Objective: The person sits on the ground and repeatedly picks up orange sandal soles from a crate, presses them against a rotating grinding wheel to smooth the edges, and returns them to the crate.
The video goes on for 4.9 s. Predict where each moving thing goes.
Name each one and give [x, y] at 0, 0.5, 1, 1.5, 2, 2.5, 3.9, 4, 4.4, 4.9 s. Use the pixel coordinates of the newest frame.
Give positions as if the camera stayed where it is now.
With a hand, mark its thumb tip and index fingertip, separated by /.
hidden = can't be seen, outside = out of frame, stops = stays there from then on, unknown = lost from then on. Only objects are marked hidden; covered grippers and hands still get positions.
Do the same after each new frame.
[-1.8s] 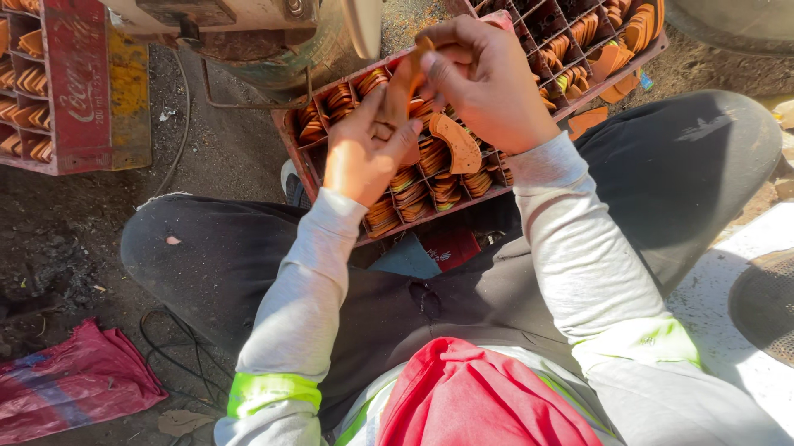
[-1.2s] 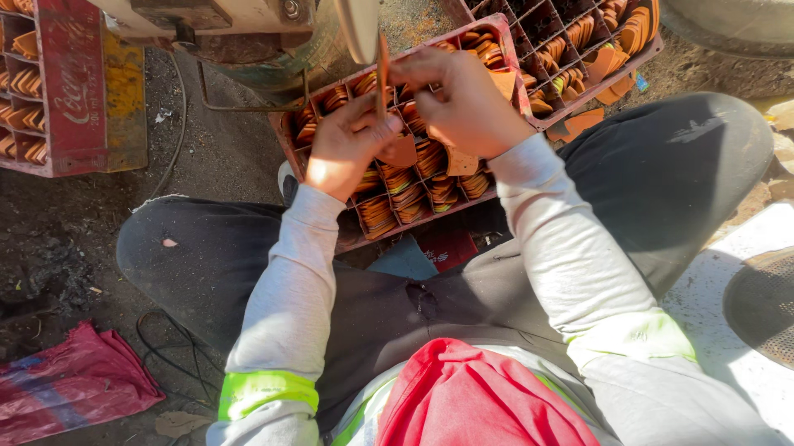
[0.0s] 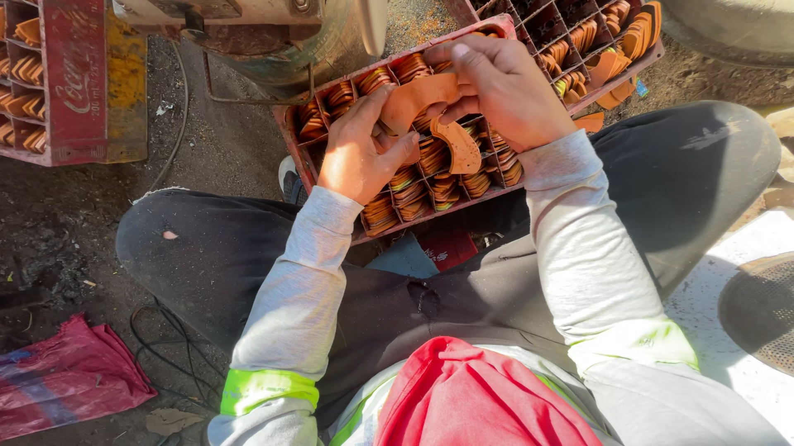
orange curved sole piece: [419, 94] [390, 39] [389, 83] [389, 40] [417, 117] [417, 67] [458, 140] [458, 140] [460, 145] [465, 157]
reddish-brown curved sole piece: [407, 151] [407, 151] [407, 151] [407, 151] [407, 151] [407, 151] [407, 151] [402, 150] [401, 146] [407, 123]
left hand: [412, 139]/[390, 85] [397, 93]/[404, 70] [385, 124]/[357, 74] [396, 91]/[405, 70] [397, 145]/[394, 91] [426, 125]/[422, 112] [395, 151]/[392, 131] [392, 160]/[394, 125] [380, 152]/[391, 137] [395, 135]/[377, 64]
right hand: [459, 51]/[429, 57] [412, 53]/[391, 19] [463, 87]/[428, 79] [417, 61]/[389, 14] [438, 94]/[425, 91] [423, 86]/[429, 66] [469, 135]/[470, 115] [468, 138]/[472, 112] [429, 154]/[430, 126] [419, 142]/[422, 116]

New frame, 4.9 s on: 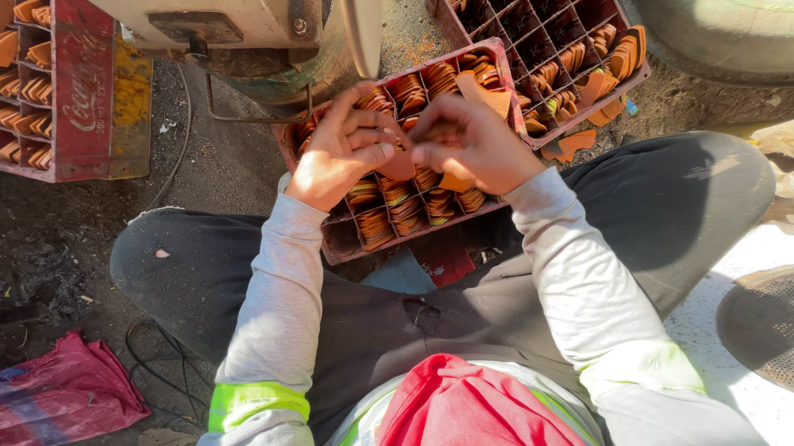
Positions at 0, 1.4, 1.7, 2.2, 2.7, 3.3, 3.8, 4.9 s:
reddish-brown curved sole piece: [397, 139] [397, 89] [380, 44] [394, 123] [406, 103] [381, 80] [381, 48] [451, 150]
left hand: [391, 151]/[374, 84] [406, 135]/[393, 96] [386, 94]/[397, 85] [417, 162]/[389, 149] [406, 139]/[400, 113] [391, 125]/[396, 118] [390, 88]/[399, 89] [395, 170]/[388, 136]
right hand: [414, 158]/[417, 133] [413, 92]/[405, 66] [406, 66]/[382, 21] [406, 159]/[389, 131] [427, 82]/[414, 68] [415, 100]/[388, 73] [408, 77]/[380, 27] [466, 153]/[466, 144]

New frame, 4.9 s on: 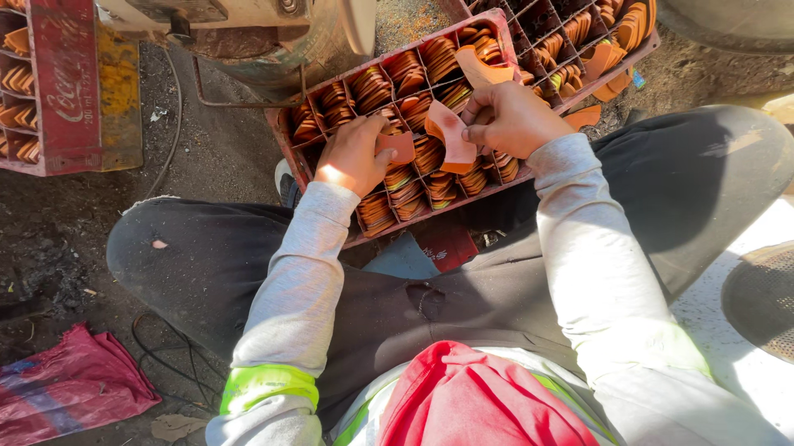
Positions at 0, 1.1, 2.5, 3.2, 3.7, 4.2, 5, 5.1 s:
reddish-brown curved sole piece: [452, 131] hidden [457, 160] stops
reddish-brown curved sole piece: [397, 147] [393, 147] [377, 21] [374, 23] [387, 91] [374, 19] [374, 29] [379, 61]
left hand: [394, 153]/[386, 118] [373, 163]/[383, 132] [385, 76]/[393, 69] [390, 78]/[398, 76] [399, 128]/[379, 105] [390, 70]/[398, 65] [396, 83]/[399, 63] [404, 101]/[407, 81]
right hand: [467, 134]/[466, 125] [430, 141]/[432, 120] [396, 44]/outside [405, 57]/[382, 9] [418, 102]/[398, 90] [405, 43]/[380, 3] [400, 62]/[381, 17] [407, 87]/[386, 49]

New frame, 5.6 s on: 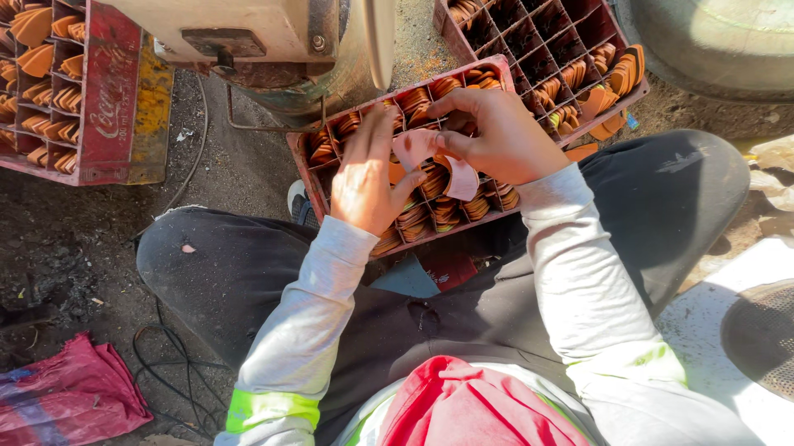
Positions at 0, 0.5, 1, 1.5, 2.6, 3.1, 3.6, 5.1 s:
reddish-brown curved sole piece: [416, 146] [392, 61] [400, 116] [392, 64] [392, 60] [436, 130] [462, 169] [462, 188]
speckled orange curved sole piece: [397, 173] [397, 173] [397, 173] [397, 173] [397, 173] [397, 173] [397, 173] [420, 149]
left hand: [414, 177]/[386, 121] [401, 107]/[412, 98] [412, 150]/[405, 129] [400, 111]/[410, 109] [398, 105]/[410, 102] [427, 155]/[448, 167] [385, 179]/[393, 151] [393, 138]/[404, 137]
right hand: [437, 139]/[431, 117] [418, 84]/[396, 57] [436, 128]/[415, 119] [425, 97]/[398, 65] [415, 92]/[395, 47] [447, 128]/[439, 120] [469, 161]/[473, 146] [434, 154]/[434, 143]

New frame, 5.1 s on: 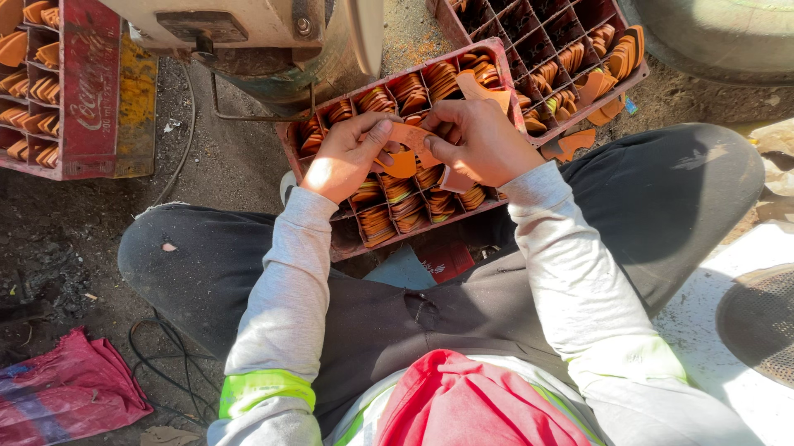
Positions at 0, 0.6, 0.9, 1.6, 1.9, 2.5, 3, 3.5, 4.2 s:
speckled orange curved sole piece: [413, 138] [401, 121] [405, 78] [386, 104] [388, 75] [391, 112] [406, 113] [380, 37] [382, 49]
left hand: [386, 126]/[398, 125] [388, 119]/[384, 97] [410, 136]/[410, 107] [399, 149]/[380, 109] [397, 126]/[394, 93] [409, 158]/[391, 136] [404, 142]/[387, 111] [384, 85]/[395, 80] [390, 91]/[399, 82]
right hand: [428, 142]/[428, 130] [405, 154]/[417, 134] [397, 107]/[409, 66] [412, 115]/[392, 89] [405, 93]/[387, 62] [408, 142]/[388, 122] [426, 95]/[416, 79] [413, 71]/[383, 27] [407, 81]/[381, 30]

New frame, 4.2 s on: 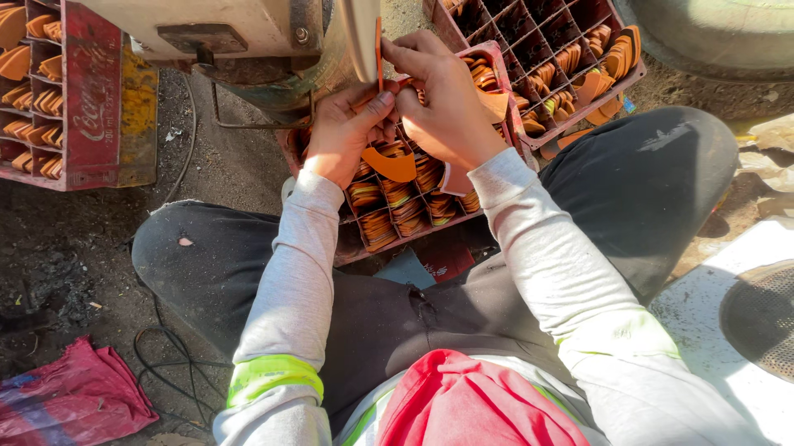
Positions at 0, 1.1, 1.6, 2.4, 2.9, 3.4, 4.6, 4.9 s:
speckled orange curved sole piece: [380, 56] [383, 115] [385, 67] [434, 139] [449, 164] [380, 68] [439, 146] [458, 150]
left hand: [388, 97]/[397, 87] [387, 143]/[385, 125] [390, 110]/[397, 95] [405, 151]/[398, 107] [424, 175]/[430, 123] [392, 105]/[396, 90] [413, 157]/[397, 111] [375, 169]/[388, 145]
right hand: [405, 86]/[378, 37] [414, 153]/[380, 112] [413, 108]/[387, 72] [449, 138]/[448, 127] [451, 150]/[448, 142] [406, 86]/[386, 59] [453, 145]/[453, 134] [473, 155]/[483, 149]

